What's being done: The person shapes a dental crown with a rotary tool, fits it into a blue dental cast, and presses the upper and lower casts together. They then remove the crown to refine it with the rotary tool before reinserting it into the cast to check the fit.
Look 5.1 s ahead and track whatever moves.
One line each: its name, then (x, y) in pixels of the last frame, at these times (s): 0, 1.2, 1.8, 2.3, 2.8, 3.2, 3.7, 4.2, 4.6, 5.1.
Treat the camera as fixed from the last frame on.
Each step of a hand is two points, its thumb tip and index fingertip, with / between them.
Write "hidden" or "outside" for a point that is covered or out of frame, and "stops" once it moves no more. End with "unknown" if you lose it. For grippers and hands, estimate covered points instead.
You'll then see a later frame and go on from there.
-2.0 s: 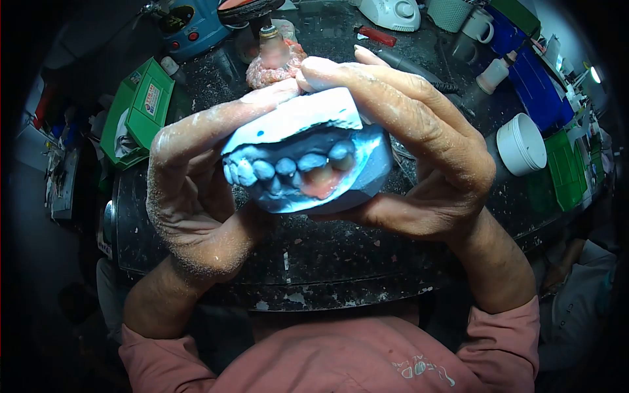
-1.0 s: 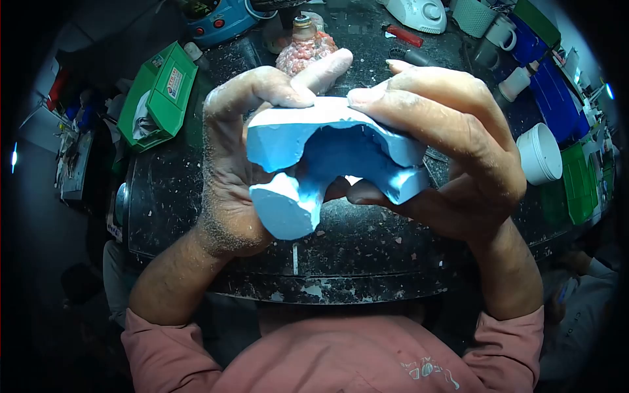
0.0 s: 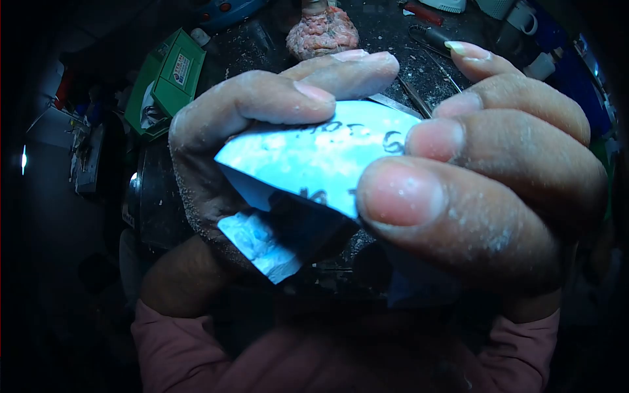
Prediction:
blue upper dental cast: (314, 157) (307, 152) (311, 80) (313, 74) (304, 74) (305, 69) (317, 67) (314, 67) (308, 77) (304, 79)
blue horseshoe-shaped lower dental cast: (300, 244) (299, 242) (348, 135) (341, 129) (327, 133) (329, 129) (347, 126) (348, 134) (349, 139) (339, 139)
small ivory dental crown: hidden hidden (357, 110) (358, 101) (363, 95) (362, 90) (365, 100) (363, 102) (363, 112) (357, 112)
left hand: (358, 212)/(331, 108) (373, 208)/(329, 96) (322, 157)/(284, 36) (303, 156)/(290, 40) (313, 153)/(256, 30) (312, 154)/(274, 32) (319, 149)/(278, 30) (328, 159)/(271, 37) (336, 165)/(256, 33) (340, 155)/(257, 26)

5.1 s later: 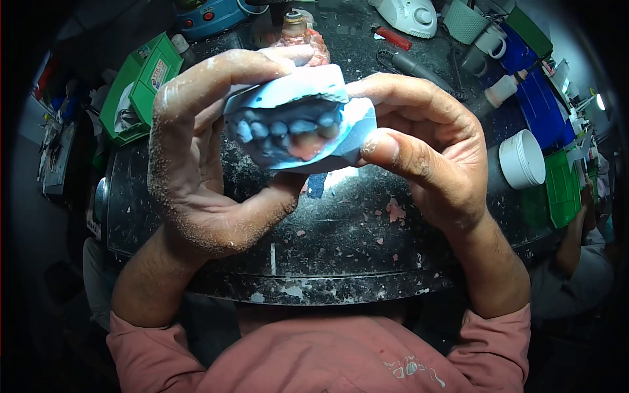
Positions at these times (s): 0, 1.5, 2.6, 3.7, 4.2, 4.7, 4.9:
small ivory dental crown: (329, 131) (318, 163) (326, 153) (333, 127) (302, 115) (291, 100) (290, 97)
gray rotary tool handpiece: (420, 70) (420, 70) (420, 70) (420, 70) (420, 70) (420, 70) (444, 115)
left hand: (309, 168)/(261, 52) (292, 181)/(299, 150) (296, 179)/(295, 160) (299, 145)/(315, 118) (271, 128)/(290, 109) (259, 108)/(282, 85) (256, 104)/(280, 84)
right hand: (383, 155)/(353, 88) (342, 175)/(334, 149) (341, 160)/(337, 145) (354, 140)/(349, 120) (442, 59)/(442, 66) (444, 106)/(469, 112) (430, 101)/(452, 116)

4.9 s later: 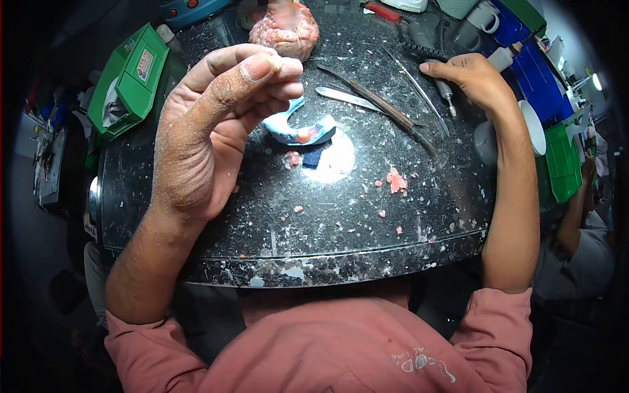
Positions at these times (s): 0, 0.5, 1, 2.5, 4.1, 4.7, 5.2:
small ivory dental crown: (276, 61) (286, 72) (296, 82) (300, 88) (307, 91) (309, 94) (310, 98)
gray rotary tool handpiece: (440, 84) (468, 54) (456, 98) hidden (448, 112) stops
left hand: (241, 70)/(266, 50) (261, 83)/(273, 63) (277, 100)/(267, 76) (285, 96)/(271, 83) (291, 102)/(281, 87) stops
right hand: (425, 71)/(448, 87) (445, 44)/(428, 44) (393, 98)/(381, 56) unknown

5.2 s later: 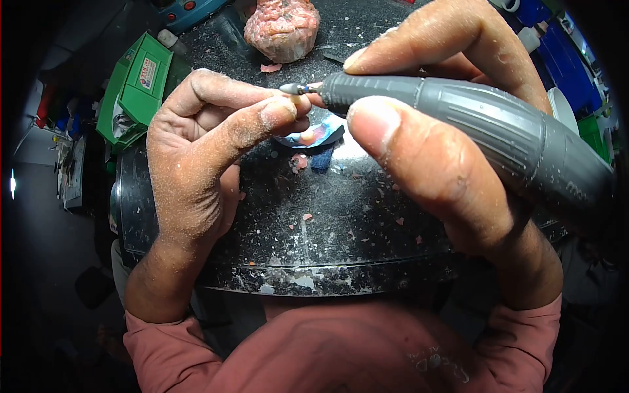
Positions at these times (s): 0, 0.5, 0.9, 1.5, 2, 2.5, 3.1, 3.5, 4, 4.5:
small ivory dental crown: (294, 101) (293, 99) (283, 89) (283, 97) (289, 101) (287, 89) (291, 90) (287, 93) (282, 97) (277, 102)
gray rotary tool handpiece: (472, 116) (479, 122) (494, 112) (491, 89) (489, 95) (493, 97) (480, 120) (471, 144) (466, 176) (480, 187)
left hand: (269, 108)/(263, 96) (268, 114)/(257, 94) (265, 112)/(258, 72) (264, 114)/(261, 50) (266, 114)/(264, 58) (259, 109)/(270, 69) (265, 109)/(282, 65) (255, 110)/(280, 73) (250, 121)/(276, 77) (241, 120)/(242, 93)
right hand: (380, 121)/(383, 64) (386, 116)/(384, 58) (404, 104)/(390, 48) (413, 74)/(379, 50) (385, 82)/(371, 55) (390, 67)/(376, 29) (381, 77)/(383, 39) (372, 138)/(380, 41) (369, 164)/(388, 48) (373, 198)/(387, 73)

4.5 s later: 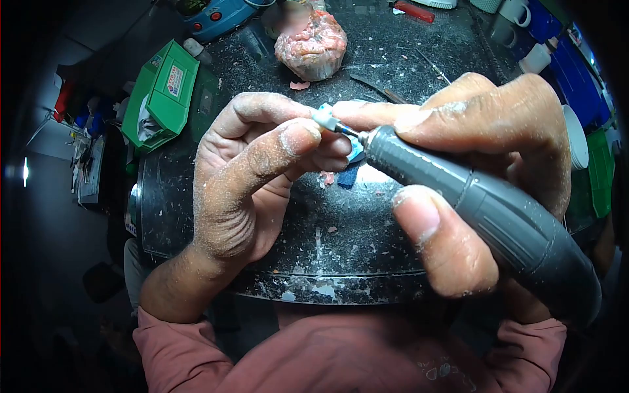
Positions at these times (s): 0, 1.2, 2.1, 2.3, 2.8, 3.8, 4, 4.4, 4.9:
small ivory dental crown: (318, 125) (313, 122) (314, 128) (313, 128) (314, 130) hidden hidden (339, 117) hidden
gray rotary tool handpiece: (486, 206) (458, 219) (473, 213) (470, 222) (466, 221) (463, 59) (463, 61) hidden hidden
left hand: (286, 139)/(285, 114) (282, 124)/(298, 118) (283, 129)/(281, 117) (289, 135)/(282, 121) (293, 137)/(283, 121) (264, 106)/(302, 85) (267, 108)/(306, 89) (300, 131)/(322, 102) (332, 145)/(312, 80)
right hand: (405, 214)/(421, 116) (383, 206)/(418, 123) (373, 202)/(413, 112) (375, 202)/(415, 114) (375, 209)/(408, 127) (461, 76)/(479, 83) (462, 73)/(486, 82) (357, 137)/(341, 104) (396, 81)/(389, 59)

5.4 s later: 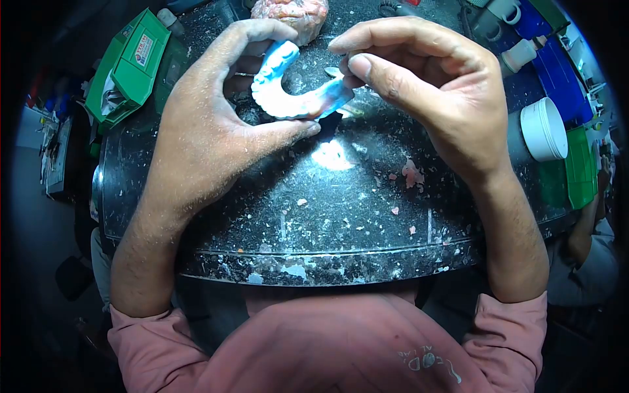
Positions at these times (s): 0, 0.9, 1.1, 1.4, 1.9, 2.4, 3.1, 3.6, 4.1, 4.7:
blue horseshoe-shaped lower dental cast: (290, 93) (290, 84) (289, 85) (288, 83) (294, 89) (299, 90) (281, 69) (277, 55) (277, 106) (278, 121)
small ivory dental crown: hidden (343, 98) (341, 97) (341, 96) (337, 92) (336, 99) (344, 104) (336, 89) (324, 79) (315, 85)
left hand: (302, 130)/(300, 37) (317, 140)/(299, 16) (321, 138)/(298, 11) (311, 139)/(294, 20) (328, 134)/outside (326, 126)/outside (322, 142)/outside (310, 131)/outside (238, 36)/(298, 45) (283, 79)/(310, 105)
right hand: (361, 72)/(346, 43) (367, 105)/(342, 80) (364, 109)/(344, 84) (358, 108)/(337, 80) (357, 93)/(336, 41) (358, 103)/(345, 6) (363, 131)/(345, 75) (366, 114)/(337, 59) (368, 75)/(339, 38) (348, 90)/(325, 46)

